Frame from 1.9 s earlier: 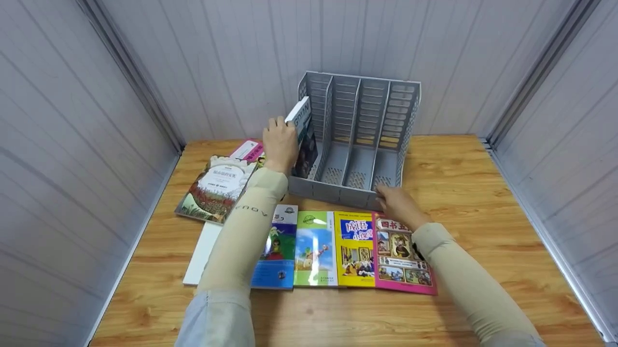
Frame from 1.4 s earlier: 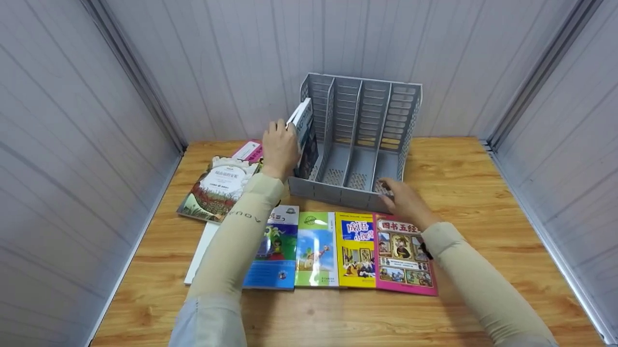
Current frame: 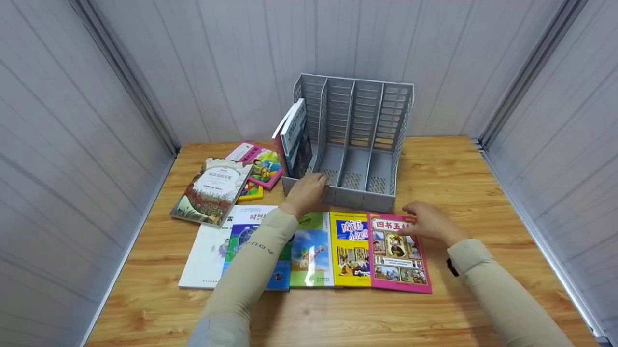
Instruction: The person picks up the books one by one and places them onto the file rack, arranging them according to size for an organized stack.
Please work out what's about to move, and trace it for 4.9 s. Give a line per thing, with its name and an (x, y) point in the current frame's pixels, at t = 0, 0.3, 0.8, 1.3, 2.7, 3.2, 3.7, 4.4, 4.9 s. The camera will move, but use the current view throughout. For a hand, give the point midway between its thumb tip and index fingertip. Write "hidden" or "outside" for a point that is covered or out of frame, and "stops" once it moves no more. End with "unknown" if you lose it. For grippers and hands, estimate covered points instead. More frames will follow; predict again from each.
pink illustrated book: (399, 252) (399, 252) (399, 252) (398, 254) (402, 241) (405, 216) (394, 207) (378, 209) (366, 208)
left hand: (324, 184) (326, 190) (326, 192) (326, 191) (327, 192) (328, 193) (331, 172) (350, 193) (347, 199)
right hand: (397, 219) (393, 225) (393, 228) (397, 228) (407, 203) (411, 183) (397, 178) (369, 186) (358, 187)

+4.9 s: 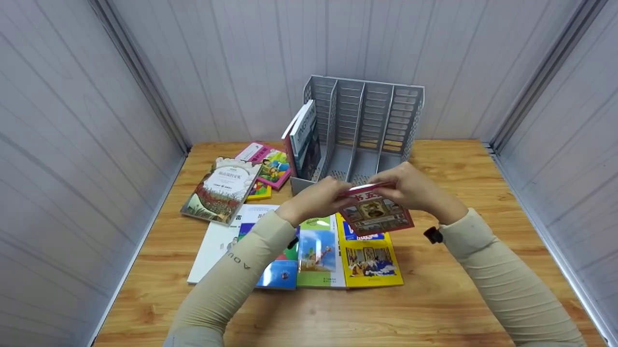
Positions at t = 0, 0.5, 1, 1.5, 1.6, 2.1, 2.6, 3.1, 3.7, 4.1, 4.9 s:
pink illustrated book: (375, 209) (367, 195) (345, 165) (326, 138) (323, 135) (329, 138) (334, 144) (332, 148) (330, 140) (327, 143) (326, 149)
left hand: (356, 200) (345, 188) (321, 162) (307, 142) (306, 142) (314, 145) (322, 150) (320, 154) (320, 146) (317, 142) (316, 155)
right hand: (366, 189) (369, 171) (382, 165) (380, 179) (379, 181) (376, 193) stops

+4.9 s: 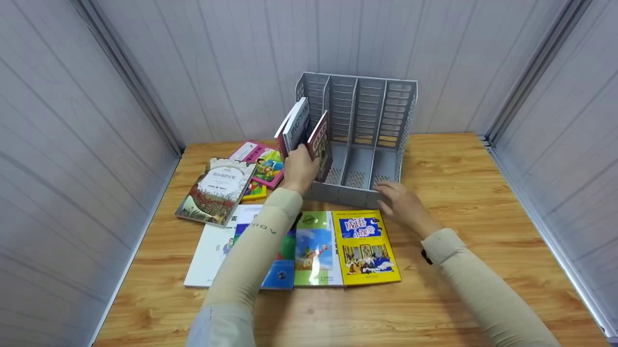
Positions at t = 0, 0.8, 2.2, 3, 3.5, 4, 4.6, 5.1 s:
yellow book: (365, 247) (365, 247) (362, 246) (362, 227) (362, 215) (361, 217) (354, 211) (349, 200)
left hand: (310, 153) (313, 182) (310, 183) (309, 183) (311, 177) (325, 196) (337, 193) (332, 176)
right hand: (373, 194) (373, 230) (362, 262) (364, 238) (372, 218) (371, 214) (356, 222) (348, 228)

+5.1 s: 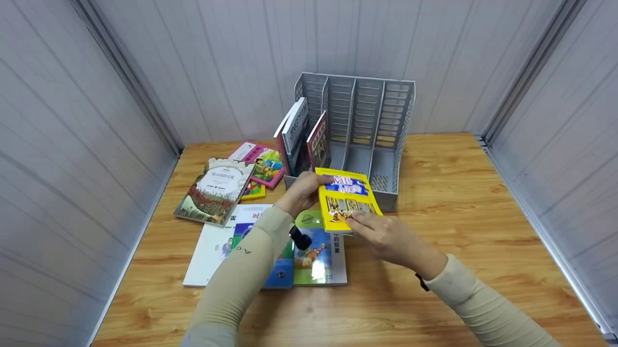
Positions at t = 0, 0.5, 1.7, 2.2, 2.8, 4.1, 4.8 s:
yellow book: (348, 200) (340, 181) (318, 129) (321, 127) (321, 140) (322, 147) (323, 148)
left hand: (331, 175) (320, 152) (303, 121) (310, 126) (313, 143) (314, 154) (312, 161)
right hand: (347, 226) (354, 215) (374, 191) (372, 191) stops

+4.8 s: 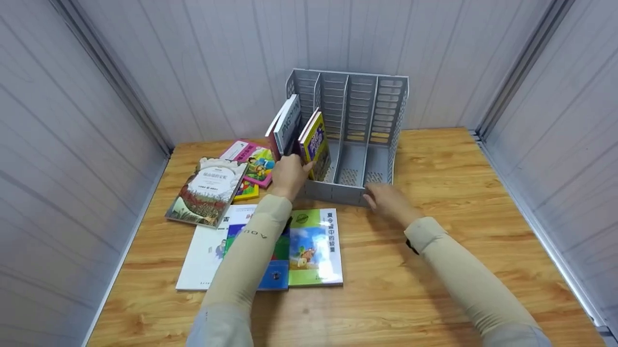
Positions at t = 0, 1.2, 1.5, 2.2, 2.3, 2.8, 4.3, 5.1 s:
green and white book with sky picture: (315, 247) (315, 247) (316, 247) (320, 256) (322, 257) (326, 260) (347, 234) (354, 219)
left hand: (305, 160) (300, 180) stops
right hand: (361, 190) (322, 217) (317, 217) (325, 230) (328, 234) (338, 241) (350, 212) (356, 209)

